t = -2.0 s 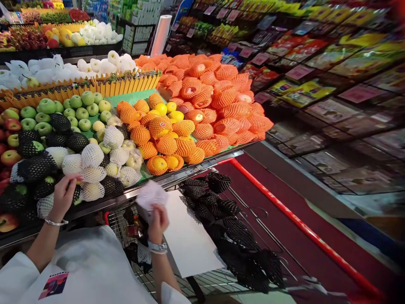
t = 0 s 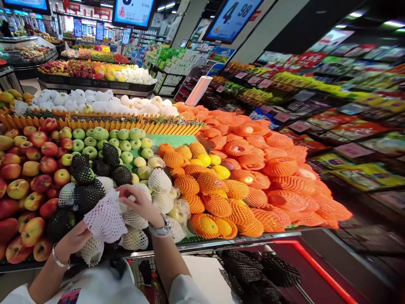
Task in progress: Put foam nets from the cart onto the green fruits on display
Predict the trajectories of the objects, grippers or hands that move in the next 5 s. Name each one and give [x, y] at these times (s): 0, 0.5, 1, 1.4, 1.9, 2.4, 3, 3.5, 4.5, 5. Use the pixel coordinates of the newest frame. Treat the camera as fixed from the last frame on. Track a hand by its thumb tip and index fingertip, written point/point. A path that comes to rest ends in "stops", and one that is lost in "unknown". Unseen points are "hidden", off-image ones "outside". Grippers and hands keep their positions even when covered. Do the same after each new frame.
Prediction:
white foam net: [106, 218] [99, 210] [103, 210] [113, 211] [111, 216] [108, 208] [99, 203] [114, 213] [140, 210] [139, 233]
pale green apple: [144, 172] [144, 171] [144, 169] [133, 189] [121, 209] [108, 201] [100, 203] [111, 211] [137, 211] [132, 231]
left hand: [98, 229]/[103, 223] [99, 218]/[102, 204] [103, 217]/[108, 205] [109, 223]/[120, 217] [114, 226]/[119, 211] [111, 205]/[104, 185] [105, 204]/[98, 183] [113, 212]/[114, 197] [121, 292]/[129, 237] [141, 266]/[134, 211]

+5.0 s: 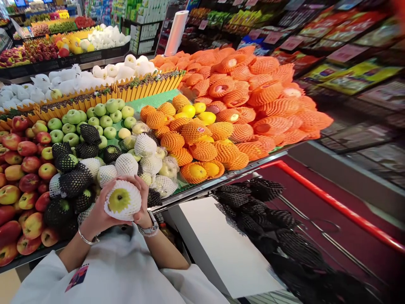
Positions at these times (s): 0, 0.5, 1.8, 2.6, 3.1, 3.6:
white foam net: [123, 200] [109, 196] [115, 139] [119, 142] stops
pale green apple: [120, 200] [108, 198] [114, 140] [119, 143] stops
left hand: [129, 226]/[114, 183] [118, 212]/[91, 178] [83, 209]/[57, 182] [111, 203]/[113, 184] [113, 207]/[116, 195] [87, 201]/[92, 197]
right hand: [136, 221]/[129, 176] [107, 226]/[111, 184] [119, 144]/[112, 137] [214, 237]/[207, 238] unknown

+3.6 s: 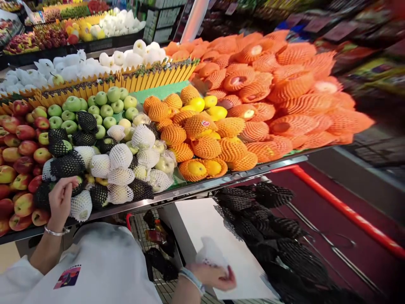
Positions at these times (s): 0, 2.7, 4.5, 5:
white foam net: [211, 256] [89, 192] hidden [92, 187]
pale green apple: [161, 165] [164, 161] [102, 199] [98, 179]
left hand: [73, 183]/[79, 180] [86, 187]/[97, 183] unknown
right hand: [220, 246]/[213, 231] [158, 164]/[169, 158] [101, 215]/[96, 189] [106, 194]/[108, 186]

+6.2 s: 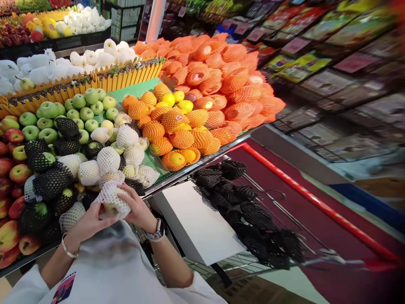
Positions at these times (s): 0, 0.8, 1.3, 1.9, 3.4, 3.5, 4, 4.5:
white foam net: [113, 199] [128, 204] [117, 198] [151, 174] [153, 163] stops
pale green apple: [112, 203] [126, 202] [117, 199] [151, 175] [153, 164] stops
left hand: [115, 216]/[117, 199] [131, 234]/[126, 187] [120, 203]/[113, 181] [118, 202]/[114, 182] [141, 234]/[142, 225] [140, 231]/[141, 223] [132, 223]/[136, 215] [129, 216]/[133, 210]
right hand: [114, 214]/[115, 194] [131, 229]/[131, 185] [115, 226]/[125, 187] [144, 183]/[159, 169] unknown

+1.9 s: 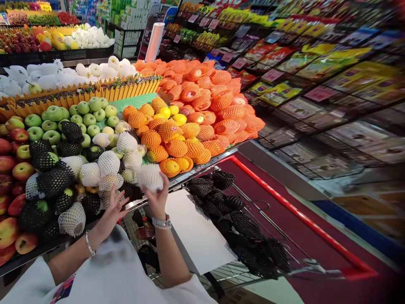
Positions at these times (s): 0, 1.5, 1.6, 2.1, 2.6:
white foam net: [149, 177] [150, 169] stops
pale green apple: [149, 178] [150, 170] stops
left hand: [119, 200]/[114, 183] [138, 235]/[139, 227] [136, 233]/[138, 225] [130, 224]/[133, 217] [127, 216]/[131, 212]

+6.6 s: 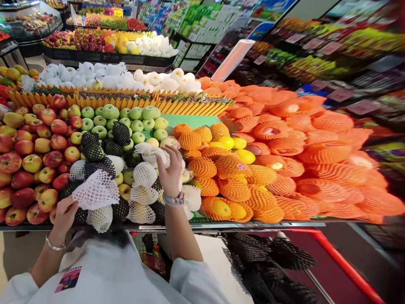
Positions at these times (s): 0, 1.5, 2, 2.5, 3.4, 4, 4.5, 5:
white foam net: [96, 191] [107, 223] [80, 206] [83, 202] [86, 199] [89, 197] [90, 198] [90, 209]
apple in white netting: [145, 175] [145, 175] [145, 175] [147, 167] [130, 147] stops
apple in white netting: [144, 195] [144, 195] [144, 195] [144, 195] [139, 191] [160, 188] [168, 177] [173, 177]
left hand: [79, 200]/[77, 205] [99, 237]/[111, 235] [71, 226]/[80, 226] [76, 213]/[85, 208] unknown
right hand: [155, 158]/[155, 151] [105, 222]/[107, 227] [151, 180]/[158, 169] [143, 170]/[155, 158] [135, 193]/[134, 182] [158, 192]/[167, 181] [160, 179]/[172, 168] [126, 192]/[118, 190]

